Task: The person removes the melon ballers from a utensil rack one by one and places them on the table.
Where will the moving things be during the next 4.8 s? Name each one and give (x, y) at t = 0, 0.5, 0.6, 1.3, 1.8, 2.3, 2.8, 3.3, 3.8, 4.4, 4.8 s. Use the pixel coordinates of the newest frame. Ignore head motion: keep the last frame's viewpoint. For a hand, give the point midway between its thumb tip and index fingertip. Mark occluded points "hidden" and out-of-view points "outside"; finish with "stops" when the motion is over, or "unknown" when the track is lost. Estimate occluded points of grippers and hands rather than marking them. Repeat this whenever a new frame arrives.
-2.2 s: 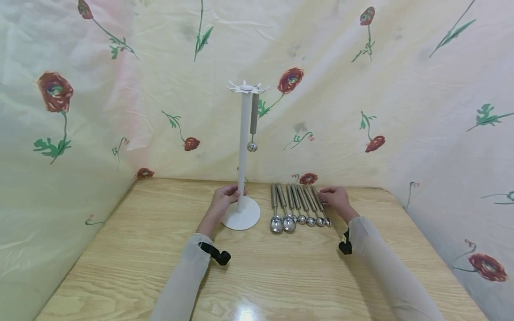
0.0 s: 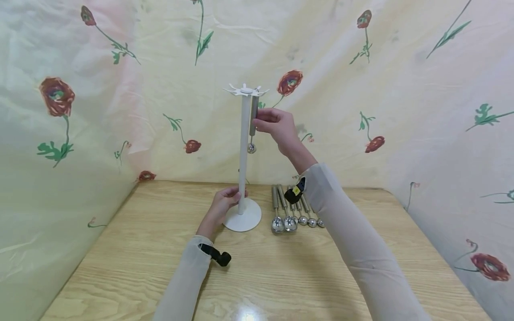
small steel melon baller: (253, 123) (256, 124) (257, 124) (266, 122) (271, 138) (288, 157) (307, 168) (322, 180) (329, 190) (333, 197) (333, 199)
right hand: (262, 116) (265, 116) (265, 116) (274, 113) (280, 130) (296, 149) (316, 162) (330, 173) (337, 183) (340, 190) (340, 192)

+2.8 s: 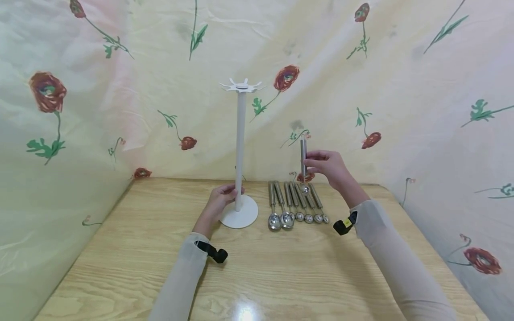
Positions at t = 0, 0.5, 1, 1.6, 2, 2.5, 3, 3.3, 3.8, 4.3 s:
small steel melon baller: (304, 165) (318, 176) (326, 187) (329, 193) (329, 195) (328, 198) (327, 201) stops
right hand: (313, 158) (327, 170) (334, 179) (337, 186) (336, 188) (336, 190) (333, 192) stops

